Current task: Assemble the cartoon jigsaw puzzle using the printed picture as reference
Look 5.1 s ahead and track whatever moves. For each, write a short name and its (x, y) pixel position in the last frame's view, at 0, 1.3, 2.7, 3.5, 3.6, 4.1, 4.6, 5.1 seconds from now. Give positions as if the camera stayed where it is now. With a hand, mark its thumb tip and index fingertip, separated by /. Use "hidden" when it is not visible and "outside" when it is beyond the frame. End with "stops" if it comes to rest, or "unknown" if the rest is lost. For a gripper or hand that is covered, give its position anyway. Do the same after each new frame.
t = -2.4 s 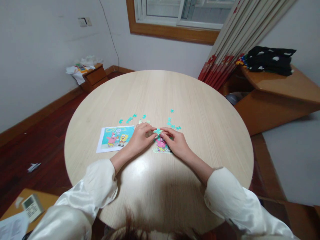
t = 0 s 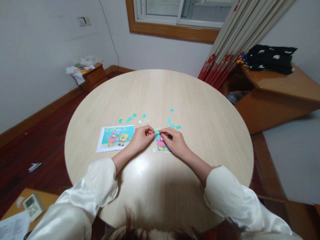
right hand: (162, 134)/(156, 134) (161, 137)/(155, 134) (191, 125)/(186, 127) (186, 127)/(182, 127) (184, 128)/(180, 127) (181, 128)/(176, 125) (180, 128)/(176, 125) (181, 127)/(178, 127)

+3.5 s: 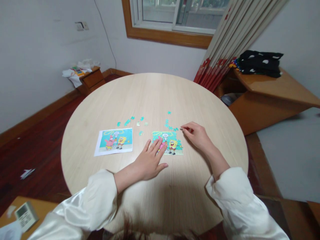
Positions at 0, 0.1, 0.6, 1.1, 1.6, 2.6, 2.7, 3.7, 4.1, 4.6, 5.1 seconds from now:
left hand: (169, 164)/(167, 145) (168, 165)/(167, 145) (170, 167)/(168, 147) (169, 164)/(167, 145) (168, 164)/(167, 145) (168, 164)/(167, 145) (168, 163)/(167, 145) (154, 143)/(156, 143) (150, 143)/(154, 143) (149, 142)/(152, 143) (145, 140)/(149, 141)
right hand: (183, 129)/(179, 129) (182, 129)/(177, 129) (179, 130)/(174, 127) (177, 130)/(174, 127) (178, 129)/(176, 129) (178, 130)/(178, 129) (178, 130)/(177, 129) (178, 128)/(176, 128) stops

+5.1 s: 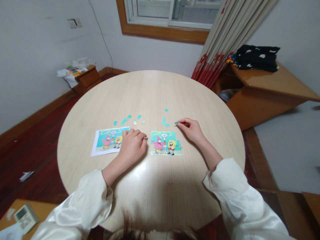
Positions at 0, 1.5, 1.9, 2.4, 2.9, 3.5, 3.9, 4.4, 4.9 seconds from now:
left hand: (143, 138)/(147, 140) (142, 138)/(146, 138) (142, 138)/(146, 138) (143, 138)/(146, 139) (143, 138)/(147, 139) (127, 128)/(131, 128) (144, 136)/(145, 138) (149, 141)/(149, 144) (152, 143)/(152, 147)

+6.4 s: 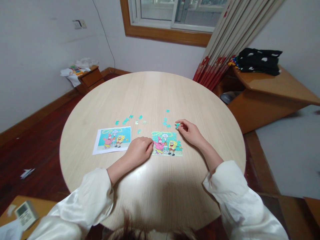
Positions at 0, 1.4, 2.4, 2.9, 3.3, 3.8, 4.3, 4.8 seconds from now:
turquoise jigsaw piece: (178, 125) (177, 128) (177, 128) (177, 129) (177, 129) (176, 130) (183, 143) (185, 144)
left hand: (152, 143)/(151, 149) (152, 143)/(151, 149) (151, 143)/(151, 149) (151, 143)/(151, 149) (152, 144)/(151, 149) (153, 145)/(155, 147) (157, 151)/(163, 149) (157, 151)/(163, 150)
right hand: (178, 127)/(175, 124) (176, 126)/(178, 126) (176, 127)/(176, 126) (177, 126)/(176, 127) (176, 126)/(175, 127) (175, 128)/(177, 129) (184, 143)/(186, 145) (186, 144)/(186, 146)

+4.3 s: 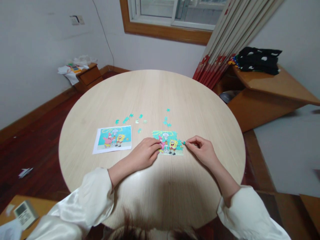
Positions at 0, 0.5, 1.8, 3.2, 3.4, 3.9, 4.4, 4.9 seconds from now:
right hand: (185, 142)/(186, 145) (186, 144)/(187, 145) (185, 145)/(181, 144) (185, 150)/(183, 145) stops

